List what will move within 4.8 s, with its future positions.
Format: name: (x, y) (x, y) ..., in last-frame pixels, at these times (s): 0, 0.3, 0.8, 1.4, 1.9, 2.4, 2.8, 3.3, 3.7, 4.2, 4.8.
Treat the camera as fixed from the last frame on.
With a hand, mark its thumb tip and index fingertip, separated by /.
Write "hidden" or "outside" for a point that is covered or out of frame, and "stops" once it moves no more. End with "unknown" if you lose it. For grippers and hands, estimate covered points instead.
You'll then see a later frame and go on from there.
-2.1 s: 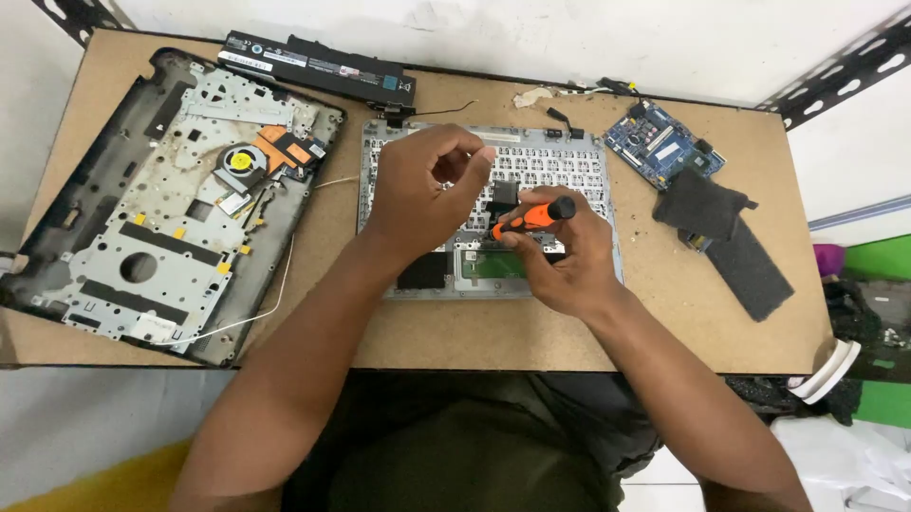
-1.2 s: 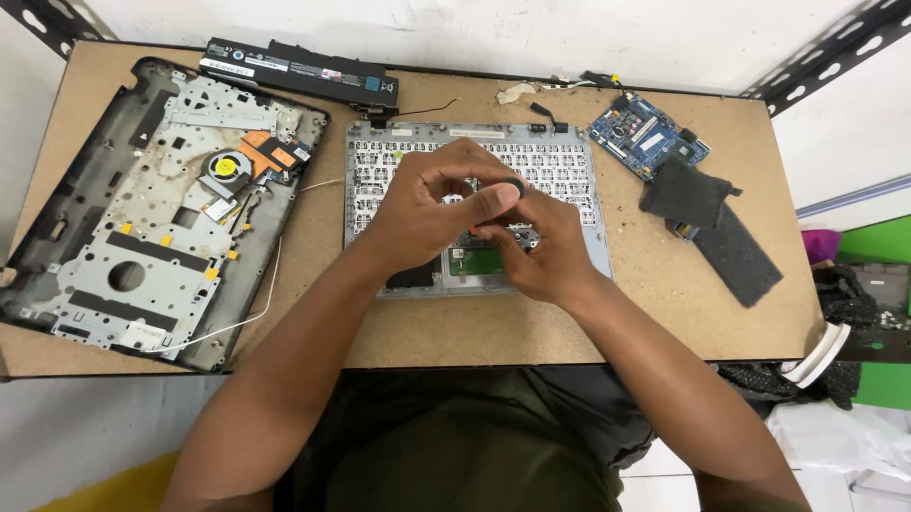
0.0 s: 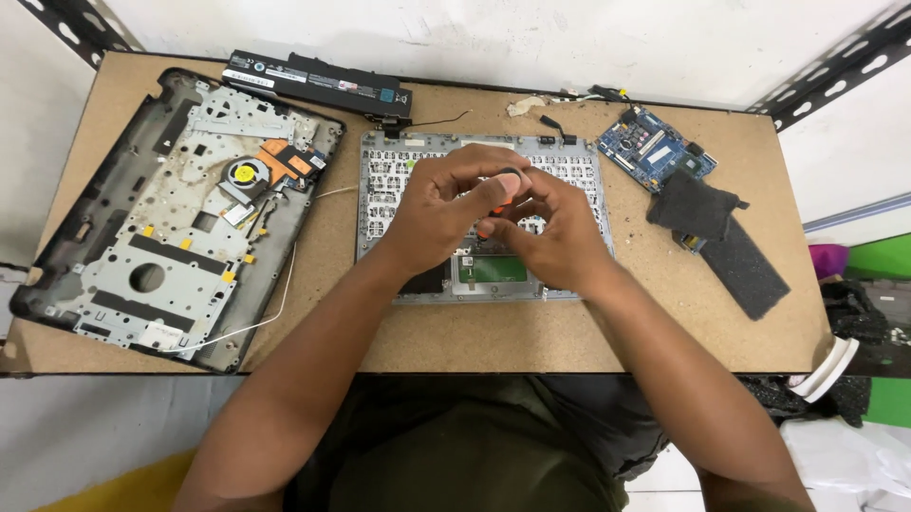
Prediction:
left hand: (510, 178)/(525, 173) (511, 174)/(527, 176) (514, 182)/(531, 169) (513, 180)/(529, 163) (511, 186)/(530, 182) (510, 191)/(530, 201) (511, 187)/(531, 191) (513, 183)/(533, 188) (520, 189)/(537, 192) (515, 186)/(534, 180) (515, 186)/(532, 172)
right hand: (478, 223)/(486, 198) (481, 218)/(474, 209) (488, 215)/(483, 209) (499, 209)/(485, 202) (484, 221)/(494, 205) (476, 227)/(488, 211) (476, 226)/(490, 207) (496, 216)/(486, 209) (476, 224)/(489, 202) (474, 223)/(498, 207) (496, 212)/(491, 193)

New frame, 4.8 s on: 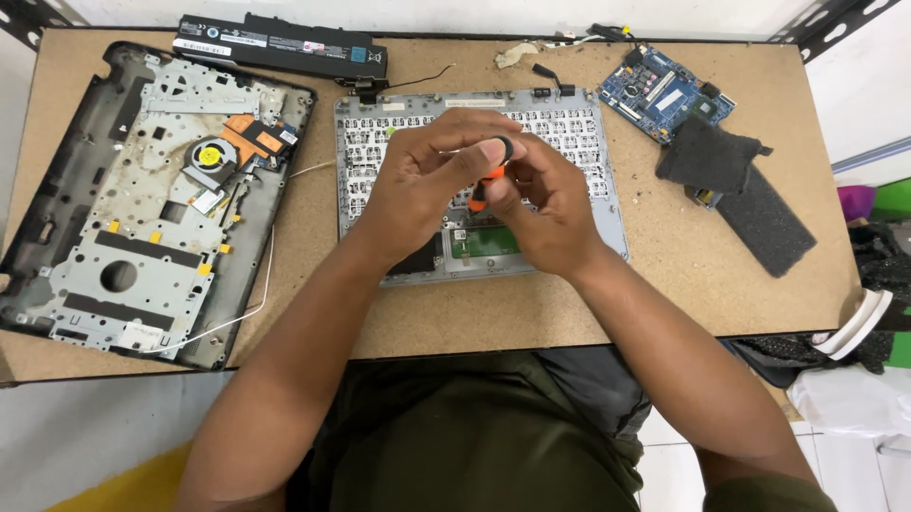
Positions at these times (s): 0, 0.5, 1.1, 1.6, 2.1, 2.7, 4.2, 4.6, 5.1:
left hand: (501, 149)/(521, 130) (485, 134)/(509, 121) (482, 137)/(513, 142) (484, 140)/(508, 132) (489, 143)/(514, 132) (491, 145)/(511, 131) (490, 145)/(507, 127) (489, 146)/(503, 131) (497, 150)/(498, 119)
right hand: (483, 181)/(477, 159) (473, 195)/(472, 159) (477, 182)/(446, 138) (493, 169)/(469, 149) (479, 174)/(460, 143) (481, 177)/(473, 149) (468, 177)/(472, 153) (473, 171)/(482, 170) (459, 166)/(493, 171)

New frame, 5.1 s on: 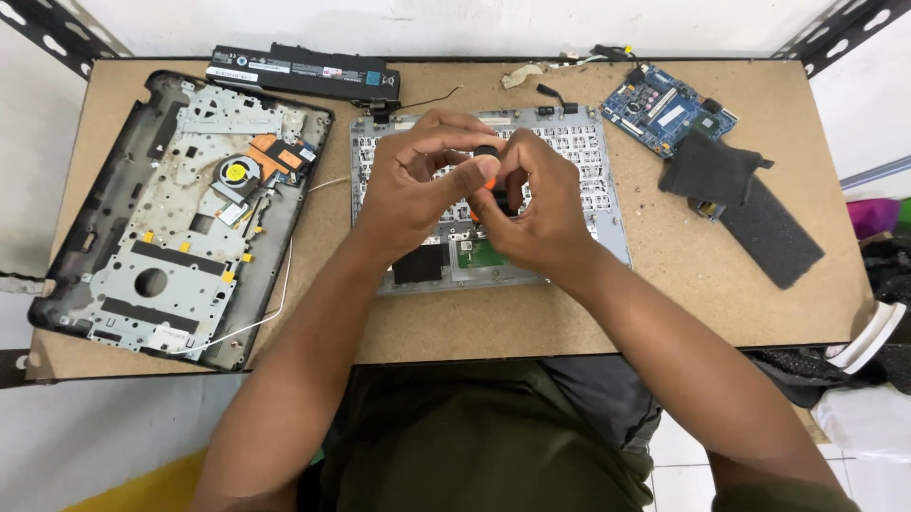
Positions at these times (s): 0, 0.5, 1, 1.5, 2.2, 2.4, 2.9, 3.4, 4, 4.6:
left hand: (498, 165)/(500, 137) (498, 166)/(507, 135) (497, 165)/(502, 137) (501, 165)/(505, 138) (482, 149)/(497, 132) (487, 155)/(500, 132) stops
right hand: (464, 180)/(495, 184) (468, 189)/(484, 181) (459, 187)/(489, 184) (459, 189)/(488, 186) (474, 177)/(470, 180) (463, 184)/(484, 177) stops

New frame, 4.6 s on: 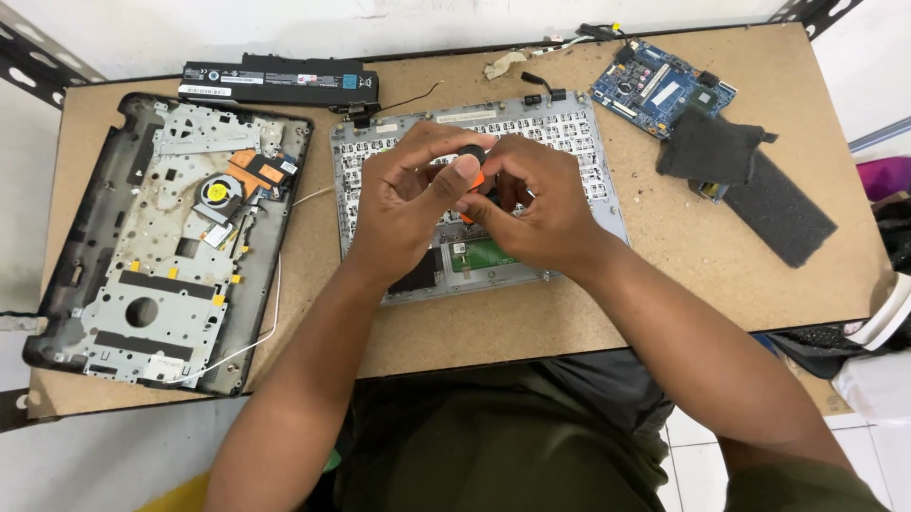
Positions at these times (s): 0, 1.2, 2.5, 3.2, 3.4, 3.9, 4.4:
orange and black screwdriver: (474, 182) (704, 65) (662, 123) (584, 157) (585, 161) (600, 155) (575, 169)
left hand: (474, 162)/(491, 133) (492, 182)/(495, 182) (493, 198)/(509, 192) (508, 239)/(523, 244) (507, 235)/(519, 235) (498, 197)/(506, 187) (475, 168)/(486, 163)
right hand: (451, 198)/(476, 186) (716, 47)/(694, 37) (710, 92)/(674, 77) (629, 126)/(587, 106) (637, 125)/(597, 106) (653, 141)/(629, 136) (592, 188)/(586, 179)

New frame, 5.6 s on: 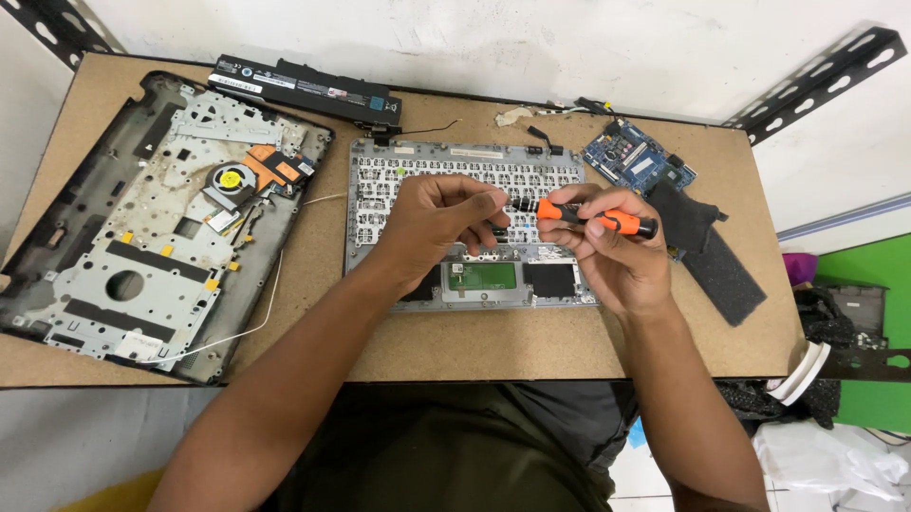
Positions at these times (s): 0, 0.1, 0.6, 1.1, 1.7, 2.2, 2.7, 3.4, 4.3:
orange and black screwdriver: (581, 215) (580, 214) (576, 220) (506, 223) (488, 220) (489, 220) (485, 221) (476, 223) (468, 213)
left hand: (498, 201)/(506, 197) (498, 203)/(507, 197) (479, 173)/(486, 174) (436, 149)/(467, 170) (442, 157)/(468, 186) (446, 160)/(472, 188) (463, 167)/(476, 191) (494, 187)/(510, 203) (477, 175)/(495, 194)
right hand: (592, 225)/(584, 216) (593, 225)/(585, 217) (583, 224)/(578, 206) (485, 236)/(486, 214) (467, 231)/(459, 216) (466, 233)/(462, 217) (457, 238)/(456, 225) (448, 234)/(448, 231) (459, 224)/(449, 214)

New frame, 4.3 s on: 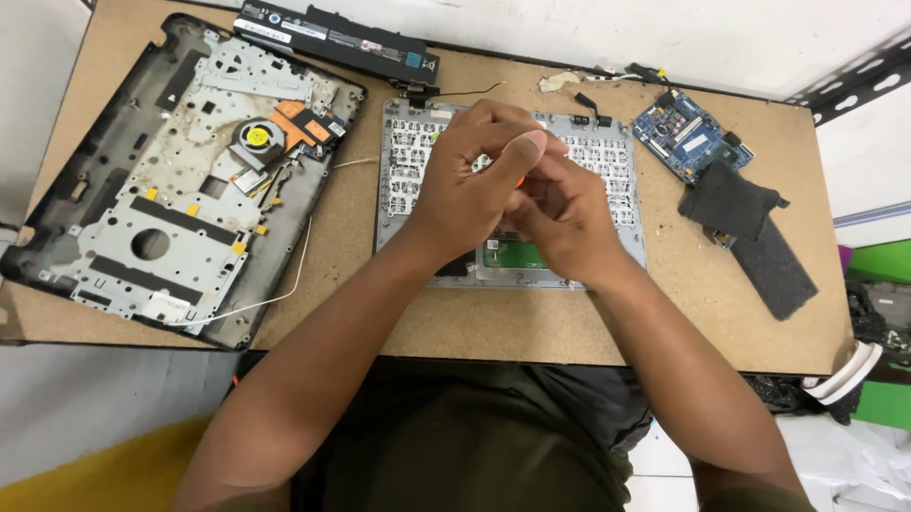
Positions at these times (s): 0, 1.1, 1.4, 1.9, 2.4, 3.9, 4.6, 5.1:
orange and black screwdriver: (520, 181) (529, 192) (529, 190) (528, 191) hidden (533, 192) (526, 200) hidden
left hand: (537, 138)/(554, 161) (553, 154)/(574, 143) (551, 151)/(571, 125) (550, 149)/(571, 126) (564, 163)/(574, 131) (561, 150)/(574, 121) (562, 152)/(572, 123) (551, 152)/(574, 136)
right hand: (506, 193)/(495, 181) (499, 188)/(509, 176) (511, 195)/(500, 192) (525, 188)/(510, 186) (513, 198)/(523, 170) (521, 195)/(524, 175) (524, 189)/(515, 166) (517, 188)/(510, 201)

